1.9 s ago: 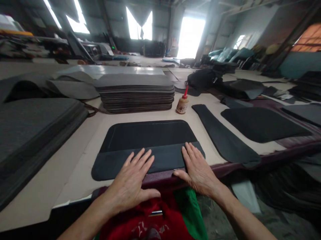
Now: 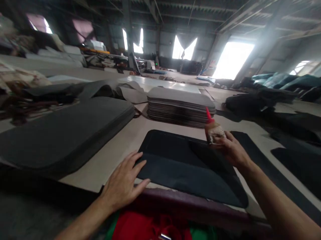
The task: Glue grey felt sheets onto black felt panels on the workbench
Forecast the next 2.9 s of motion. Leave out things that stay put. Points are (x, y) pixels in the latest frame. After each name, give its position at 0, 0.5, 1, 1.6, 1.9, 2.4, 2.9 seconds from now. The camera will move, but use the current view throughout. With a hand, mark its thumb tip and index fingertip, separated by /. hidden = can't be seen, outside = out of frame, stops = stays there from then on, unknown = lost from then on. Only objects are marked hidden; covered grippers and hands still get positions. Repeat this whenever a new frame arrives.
glue bottle with red nozzle: (214, 133) (170, 159) (157, 164) (162, 162) (150, 161) (157, 161) (195, 167)
left hand: (145, 178)/(146, 163) (140, 171)/(137, 157) (141, 173)/(137, 157) (143, 172)/(140, 159) stops
right hand: (214, 139)/(213, 132) (175, 160)/(174, 152) (161, 164)/(158, 159) (162, 163)/(161, 159) (153, 161)/(151, 158) (160, 160)/(157, 156) (199, 165)/(195, 161)

